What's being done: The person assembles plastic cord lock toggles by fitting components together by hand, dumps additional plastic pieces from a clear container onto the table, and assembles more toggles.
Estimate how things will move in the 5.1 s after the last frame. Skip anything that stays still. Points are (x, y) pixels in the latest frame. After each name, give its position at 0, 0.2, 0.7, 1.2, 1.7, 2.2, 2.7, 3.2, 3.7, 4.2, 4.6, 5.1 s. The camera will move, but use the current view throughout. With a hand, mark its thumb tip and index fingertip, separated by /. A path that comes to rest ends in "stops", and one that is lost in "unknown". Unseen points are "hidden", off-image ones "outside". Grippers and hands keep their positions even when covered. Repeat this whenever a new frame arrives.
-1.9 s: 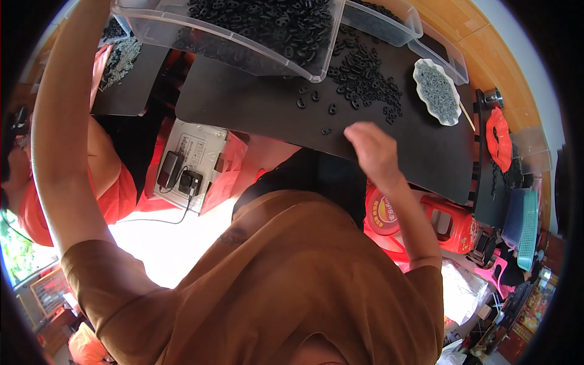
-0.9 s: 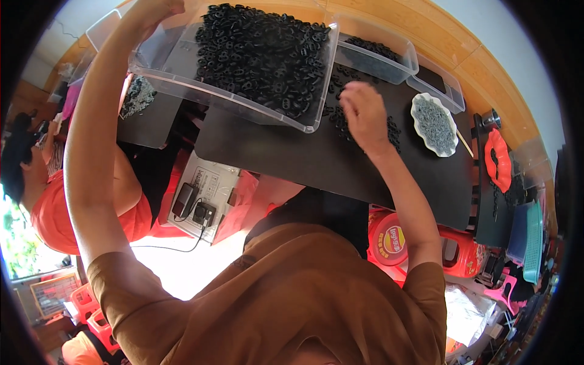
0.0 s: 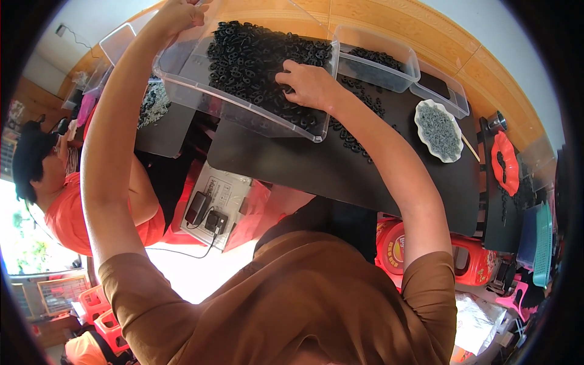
handful of black plastic pieces: hidden (289, 75) (359, 83) (357, 92) hidden hidden hidden hidden hidden hidden hidden hidden
handful of black plastic pieces: hidden hidden hidden hidden hidden hidden (284, 99) (331, 66) (356, 102) hidden hidden hidden
left hand: (194, 25)/(207, 1) (179, 32)/(205, 1) (192, 28)/(204, 3) (178, 35)/(202, 4) (194, 29)/(209, 4) (189, 30)/(203, 6) (195, 26)/(208, 4) (190, 28)/(203, 7) (184, 33)/(196, 12) (180, 35)/(194, 14) (183, 34)/(197, 12) (188, 34)/(203, 11)
right hand: (289, 92)/(283, 82) (287, 81)/(286, 74) (352, 81)/(356, 79) (353, 89)/(354, 82) (233, 34)/(234, 19) (248, 117)/(243, 94) (284, 106)/(281, 95) (322, 72)/(326, 63) (351, 107)/(353, 96) (296, 57)/(294, 44) (267, 96)/(270, 74) (273, 108)/(262, 92)

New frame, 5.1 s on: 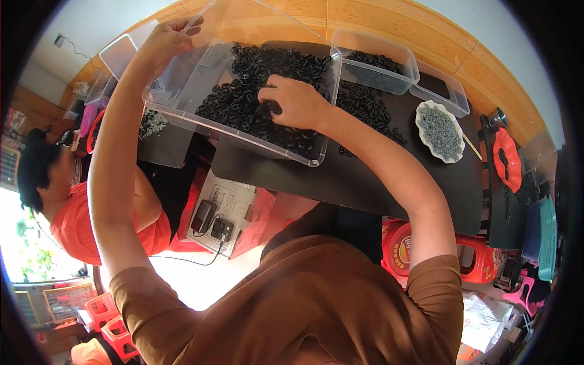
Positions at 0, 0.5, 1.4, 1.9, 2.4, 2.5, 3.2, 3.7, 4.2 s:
large clear plastic bin: (246, 82) (245, 82) (245, 80) (246, 82) (245, 90) (246, 89) (251, 81) (262, 73) (271, 68)
handful of black plastic pieces: (271, 107) (284, 66) (359, 104) hidden hidden hidden hidden hidden hidden
handful of black plastic pieces: hidden hidden hidden hidden hidden (274, 126) (278, 70) (289, 50) (291, 49)
left hand: (189, 44)/(202, 21) (183, 50)/(196, 27) (179, 54)/(190, 32) (180, 55)/(191, 33) (179, 59)/(191, 36) (180, 59)/(193, 36) (188, 64)/(196, 46) (206, 55)/(212, 42) (216, 53)/(221, 39)
right hand: (275, 116)/(265, 101) (279, 77)/(274, 71) (359, 110)/(353, 97) (290, 65)/(286, 53) (274, 141)/(261, 109) (278, 138)/(261, 113) (268, 80)/(265, 75) (273, 47)/(271, 43) (275, 45)/(274, 42)

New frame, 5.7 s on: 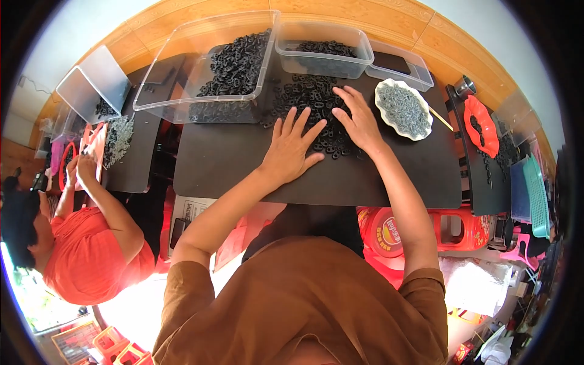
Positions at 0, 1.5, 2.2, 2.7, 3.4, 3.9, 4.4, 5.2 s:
black cord lock toggle: hidden hidden hidden (352, 125) (326, 101) (327, 101) (328, 102) hidden
left hand: (321, 156)/(324, 123) (318, 137)/(328, 115) (316, 158)/(327, 151) (344, 133)/(345, 124) (326, 104)/(329, 104) (325, 103)/(329, 100) (325, 101)/(329, 99) (368, 111)/(367, 114)
right hand: (335, 110)/(337, 90) (364, 126)/(365, 113) (362, 153)/(364, 150) (358, 125)/(358, 125) (402, 103)/(401, 97) (400, 102)/(399, 100) (408, 93)/(406, 92) (399, 99)/(401, 100)

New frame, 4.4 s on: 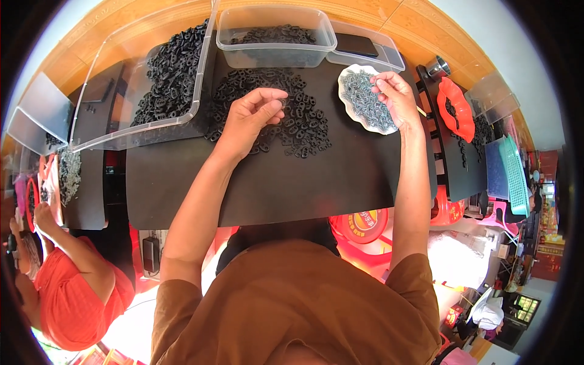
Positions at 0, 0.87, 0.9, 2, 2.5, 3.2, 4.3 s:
black cord lock toggle: (283, 102) hidden hidden hidden (368, 86) hidden (375, 86)
small metal springs: (375, 82) (367, 90) (366, 90) (362, 88) (370, 87) (374, 87) (376, 87)
left hand: (279, 102)/(284, 98) (332, 111)/(331, 113) (344, 109)/(342, 110) (360, 88)/(356, 89) (365, 80)/(368, 86) (364, 97)/(361, 93) (375, 90)/(371, 94)
right hand: (377, 81)/(375, 80) (368, 88)/(370, 90) (367, 89)/(369, 90) (365, 92)/(364, 92) (372, 88)/(370, 90) (378, 88)/(378, 87) (382, 89)/(382, 89)

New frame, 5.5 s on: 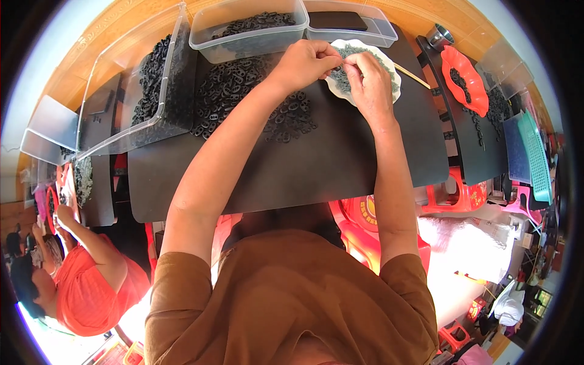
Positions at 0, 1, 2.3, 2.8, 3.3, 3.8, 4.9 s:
black cord lock toggle: (343, 60) hidden (278, 73) (284, 81) (285, 79) (281, 82) (288, 90)
small metal springs: (345, 62) (372, 55) (279, 74) hidden hidden hidden hidden
left hand: (342, 62)/(338, 65) (339, 80)/(338, 76) (272, 75)/(272, 69) (279, 81)/(280, 79) (280, 86)/(281, 81) (276, 84)/(277, 78) (285, 97)/(283, 93)
right hand: (346, 66)/(349, 62) (375, 54)/(375, 54) (281, 75)/(279, 71) (288, 82)/(285, 81) (289, 81)/(288, 76) (291, 80)/(290, 78) (292, 91)/(295, 88)

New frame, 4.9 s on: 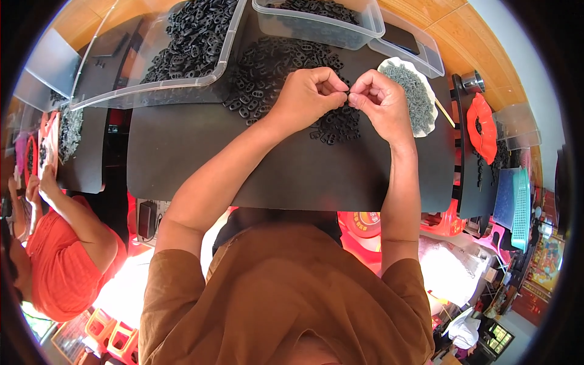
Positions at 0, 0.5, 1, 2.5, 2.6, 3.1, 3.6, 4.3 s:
black cord lock toggle: (348, 93) (346, 74) (346, 83) (344, 78) (345, 76) (343, 76) (346, 74) (361, 70)
left hand: (343, 98)/(341, 93) (337, 76)/(333, 72) (342, 85)/(340, 81) (344, 81)/(342, 82) (344, 79)/(341, 81) (342, 79)/(340, 81) (343, 77)/(345, 76) (328, 123)/(334, 114)
right hand: (352, 96)/(357, 94) (354, 81)/(355, 72) (351, 83)/(351, 84) (348, 76)/(345, 79) (348, 74)/(345, 74) (350, 78)/(345, 72) (353, 75)/(349, 70) (368, 71)/(364, 67)

